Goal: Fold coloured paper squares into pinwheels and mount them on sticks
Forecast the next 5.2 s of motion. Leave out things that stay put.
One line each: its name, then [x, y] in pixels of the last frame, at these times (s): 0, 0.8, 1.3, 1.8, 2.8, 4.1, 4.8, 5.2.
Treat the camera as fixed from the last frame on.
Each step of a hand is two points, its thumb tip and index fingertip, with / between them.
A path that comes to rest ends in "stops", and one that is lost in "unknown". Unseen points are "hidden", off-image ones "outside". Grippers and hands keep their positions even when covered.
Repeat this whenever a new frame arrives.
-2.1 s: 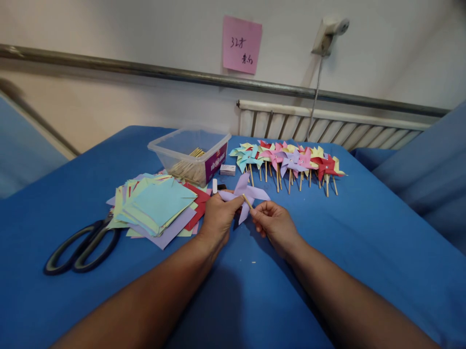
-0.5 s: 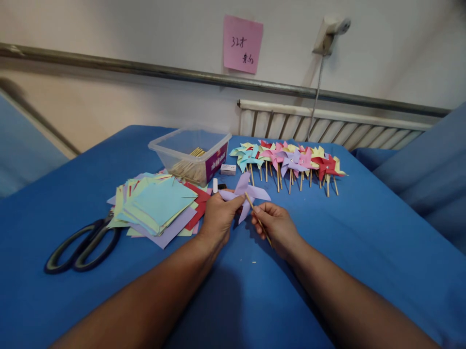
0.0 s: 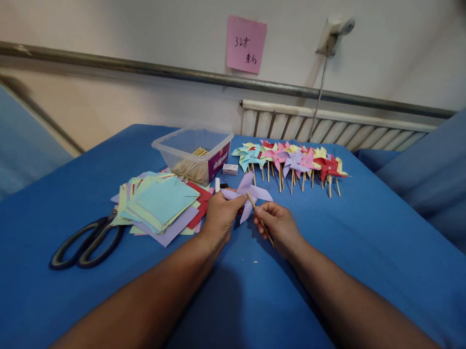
left hand: [251, 195]/[243, 198] [251, 196]/[243, 199] [249, 196]/[242, 198] [254, 201]/[247, 202] [255, 203]/[249, 205] stops
right hand: [254, 207]/[258, 215] [254, 206]/[259, 213] [253, 209]/[257, 213] [259, 207]/[253, 195] [258, 216]/[255, 209] [258, 206]/[258, 207] stops

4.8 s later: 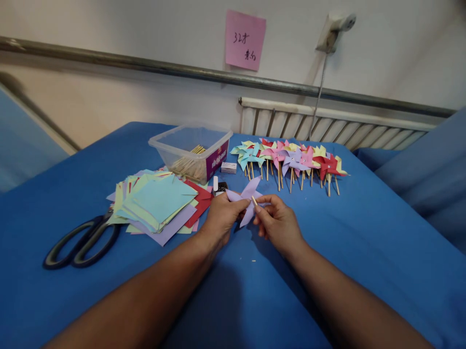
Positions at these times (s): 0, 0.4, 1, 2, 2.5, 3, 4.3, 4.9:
purple paper pinwheel: [250, 197] [249, 197] [248, 198] [248, 199] [248, 199] [244, 196] [245, 184] [265, 185]
wooden stick: [263, 217] [262, 216] [261, 216] [262, 215] [262, 215] [256, 208] hidden hidden
left hand: [253, 201]/[247, 205] [253, 201]/[246, 206] [253, 201]/[246, 204] [255, 202]/[246, 203] [254, 202]/[246, 204] [251, 200]/[241, 203] [249, 188]/[245, 186] [253, 185]/[252, 184]
right hand: [254, 206]/[255, 204] [255, 206]/[253, 206] [255, 208]/[253, 206] [255, 211]/[252, 208] [255, 211]/[253, 209] [254, 208]/[249, 203] [257, 194]/[249, 194] [267, 191]/[267, 193]

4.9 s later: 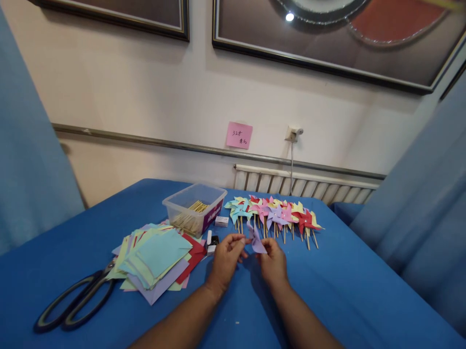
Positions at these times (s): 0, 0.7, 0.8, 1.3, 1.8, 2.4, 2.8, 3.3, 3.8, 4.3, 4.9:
purple paper pinwheel: [256, 239] [248, 239] [248, 239] [248, 240] [245, 240] [247, 241] [248, 242] [243, 241] [248, 243] stops
wooden stick: hidden [257, 267] [258, 269] [254, 276] [242, 278] [238, 278] [238, 279] [236, 281] [235, 282] [232, 283] hidden
left hand: [246, 239]/[246, 239] [246, 238]/[243, 242] [246, 239]/[242, 243] [247, 240]/[244, 244] [246, 240]/[242, 244] [247, 242]/[243, 244] [249, 244]/[244, 247] [248, 243]/[243, 247] [251, 244]/[248, 246] [252, 244]/[247, 248] [253, 247]/[247, 249]
right hand: [258, 245]/[258, 247] [249, 248]/[250, 250] [250, 248]/[251, 250] [247, 251]/[247, 250] [244, 256]/[248, 246] [246, 254]/[254, 241] [249, 250]/[253, 242] [253, 250]/[252, 237] [254, 248]/[253, 237] [255, 245]/[256, 236] [253, 246]/[252, 240]

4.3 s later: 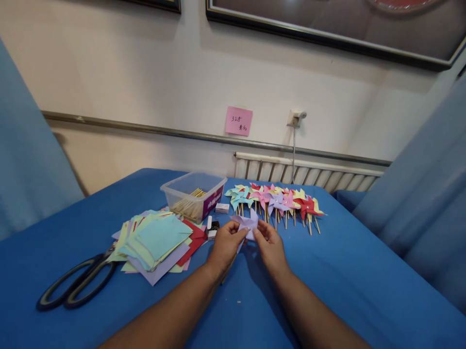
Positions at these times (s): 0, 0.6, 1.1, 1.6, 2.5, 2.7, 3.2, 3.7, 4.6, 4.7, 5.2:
right hand: [254, 229]/[255, 221] [252, 230]/[251, 225] [255, 228]/[256, 223] [255, 228]/[255, 230] [257, 229]/[253, 224] [258, 230]/[252, 224] [260, 229]/[254, 222] [258, 231]/[254, 221] [257, 232]/[253, 222] [258, 232]/[254, 223] [255, 232]/[252, 229]

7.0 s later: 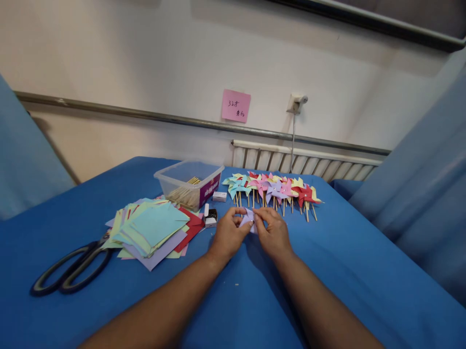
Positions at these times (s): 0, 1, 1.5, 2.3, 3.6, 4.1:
left hand: [253, 222]/[247, 215] [252, 222]/[248, 216] [248, 214]/[231, 196] [252, 220]/[244, 208] [252, 219]/[248, 219] [243, 215]/[238, 216]

